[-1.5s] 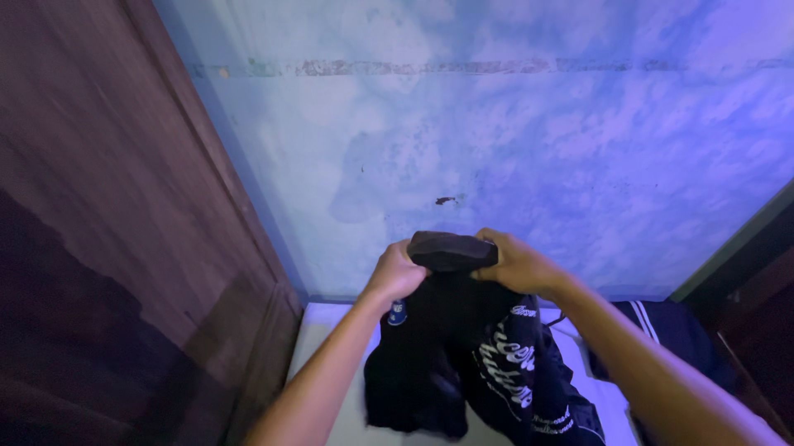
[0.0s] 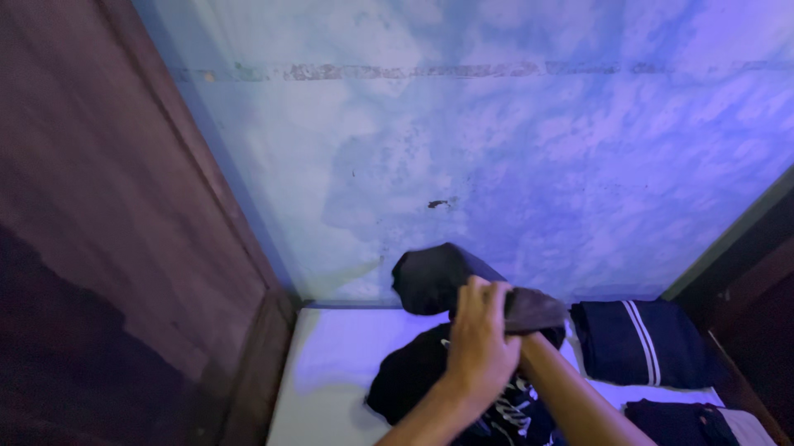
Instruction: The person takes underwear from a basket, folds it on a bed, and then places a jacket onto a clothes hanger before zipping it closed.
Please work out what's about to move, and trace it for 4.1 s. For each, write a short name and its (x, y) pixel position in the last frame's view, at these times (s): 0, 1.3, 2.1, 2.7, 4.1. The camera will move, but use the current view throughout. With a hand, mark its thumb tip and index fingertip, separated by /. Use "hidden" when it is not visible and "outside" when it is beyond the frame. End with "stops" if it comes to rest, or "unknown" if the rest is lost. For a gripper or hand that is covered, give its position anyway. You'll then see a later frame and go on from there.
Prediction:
black jacket with patches: (453, 347) (460, 336) (466, 353) (497, 340) (549, 342)
left hand: (511, 329)/(505, 288) (444, 276)/(432, 247) (518, 330)/(516, 285) (494, 271)/(485, 276) (522, 379)/(493, 382)
right hand: (503, 315)/(489, 290) (464, 287)/(448, 284) (484, 294)/(469, 286) (516, 278)/(495, 265) (554, 155)/(506, 125)

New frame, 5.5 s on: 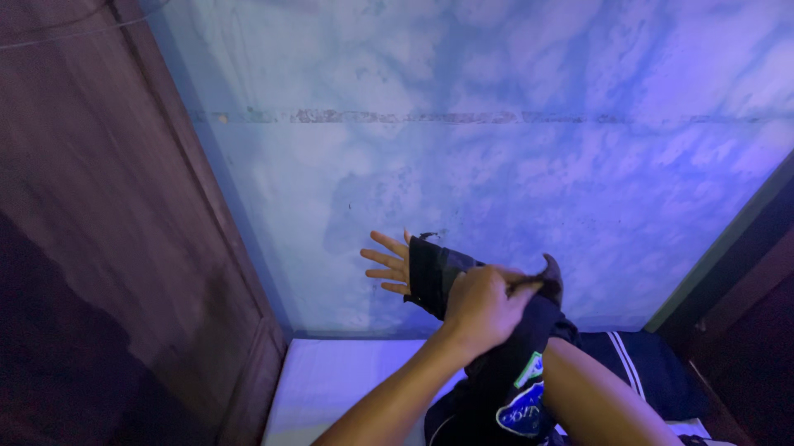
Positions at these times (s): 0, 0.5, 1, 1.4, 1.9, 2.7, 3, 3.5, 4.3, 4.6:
black jacket with patches: (509, 365) (488, 356) (476, 345) (427, 354) (401, 332) (368, 373) (410, 385) (417, 384) (490, 312) (538, 303)
left hand: (540, 286)/(534, 282) (480, 242)/(476, 246) (378, 217)/(378, 238) (303, 235)/(306, 245) (262, 230)/(257, 241) (298, 242)/(301, 248) (403, 247)/(406, 252) (399, 227)/(414, 239) (453, 202)/(452, 206) (461, 214)/(461, 227)
right hand: (429, 235)/(403, 234) (440, 254)/(419, 255) (525, 309)/(512, 314) (635, 319)/(620, 327) (697, 304)/(682, 314) (670, 280)/(658, 285) (481, 287)/(473, 267) (444, 254)/(434, 266) (566, 119)/(550, 129) (640, 85)/(615, 95)

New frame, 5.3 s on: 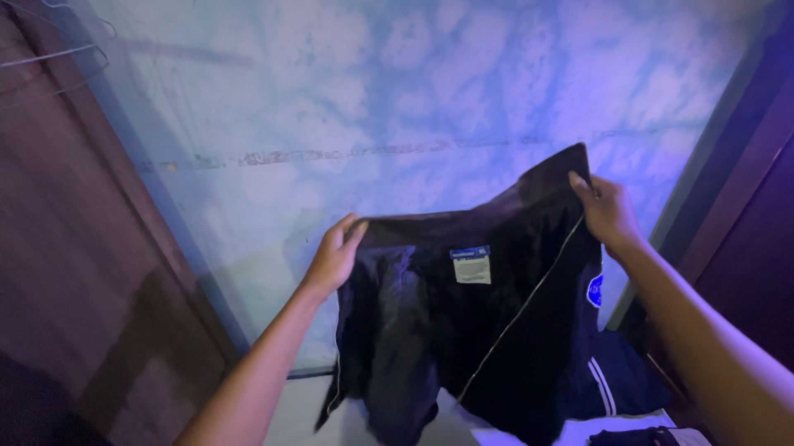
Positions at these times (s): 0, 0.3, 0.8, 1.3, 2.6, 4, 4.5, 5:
black jacket with patches: (465, 322) (435, 346) (429, 347) (432, 318) (420, 417) (429, 431) stops
left hand: (368, 229)/(371, 227) (422, 224)/(428, 221) (386, 268)/(374, 251) (459, 277)/(421, 233) (398, 356)/(386, 341) (425, 386)/(408, 366) (417, 371)/(411, 353) (402, 368)/(400, 360)
right hand: (571, 177)/(569, 188) (464, 261)/(477, 201) (421, 259)/(420, 260) (441, 200)/(429, 201) (430, 331)/(423, 334) (450, 362)/(446, 352) (451, 365)/(449, 341) (444, 371)/(446, 346)

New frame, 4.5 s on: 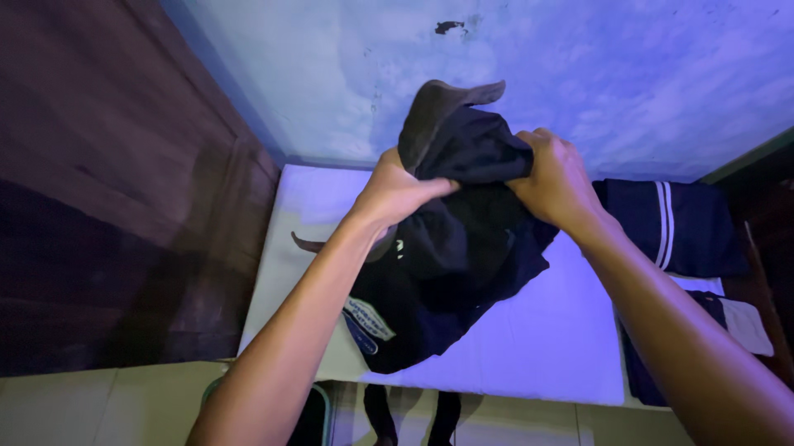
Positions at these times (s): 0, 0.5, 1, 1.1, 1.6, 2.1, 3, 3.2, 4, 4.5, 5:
black jacket with patches: (447, 254) (442, 250) (447, 250) (447, 252) (440, 253) (430, 250) (444, 252) (446, 261) (457, 258) (461, 249) (474, 250)
left hand: (451, 182)/(446, 152) (428, 171)/(427, 157) (442, 172)/(418, 158) (429, 164)/(415, 147) (468, 181)/(458, 131) (410, 151)/(400, 133) (425, 156)/(409, 125) (447, 162)/(424, 121) (496, 225)/(519, 169) (496, 225)/(526, 172) (485, 232)/(507, 178)
right hand: (503, 180)/(511, 145) (490, 188)/(503, 152) (491, 166)/(481, 145) (485, 180)/(476, 164) (502, 158)/(511, 131) (469, 165)/(486, 129) (501, 183)/(531, 127) (500, 205)/(481, 181) (499, 182)/(488, 187) (499, 179)/(491, 183) (485, 178)/(479, 180)

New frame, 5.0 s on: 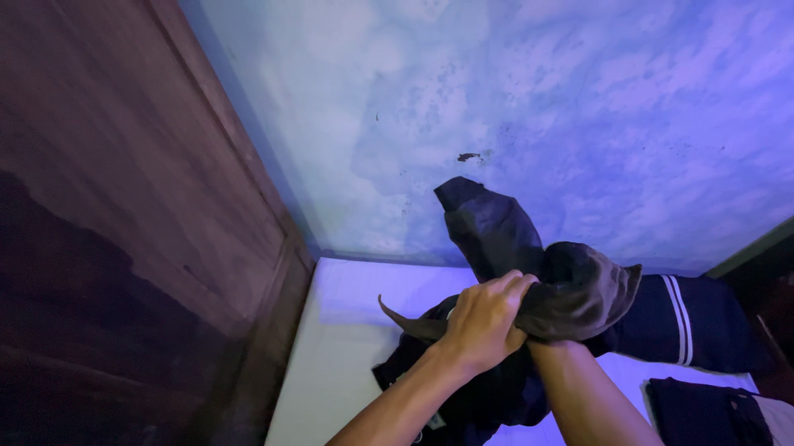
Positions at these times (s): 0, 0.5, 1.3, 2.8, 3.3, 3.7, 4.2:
black jacket with patches: (509, 341) (515, 345) (521, 344) (497, 318) (469, 306) (432, 314) (418, 318)
left hand: (521, 323)/(534, 280) (526, 325)/(528, 302) (529, 354)/(519, 336) (452, 215)/(452, 229) (386, 180)/(393, 197) (324, 203)/(322, 213) (305, 211)/(299, 223)
right hand: (510, 277)/(505, 279) (508, 253)/(504, 252) (528, 184)/(512, 167) (520, 236)/(485, 225) (557, 273)/(530, 273) (621, 274)/(590, 282) (747, 243)/(722, 249)

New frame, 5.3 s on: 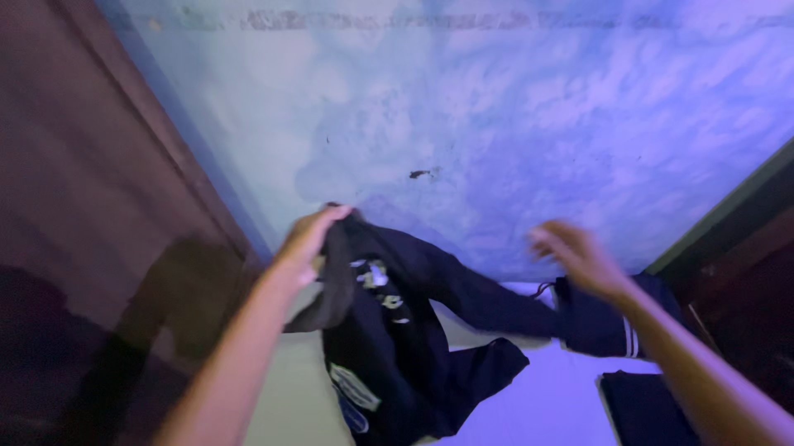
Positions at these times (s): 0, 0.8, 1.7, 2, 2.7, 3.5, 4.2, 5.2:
black jacket with patches: (397, 334) (451, 314) (402, 247) (448, 193) (461, 165) (424, 249) (402, 341) (398, 350)
left hand: (343, 212)/(351, 218) (437, 253)/(426, 212) outside outside outside (280, 78)/(291, 105) (317, 311)/(314, 323) (302, 335)/(281, 322)
right hand: (537, 234)/(533, 234) (475, 193)/(460, 180) (537, 210)/(526, 208) outside/(709, 5) outside (584, 29)/(553, 60) (468, 262)/(471, 266) (405, 281)/(407, 237)

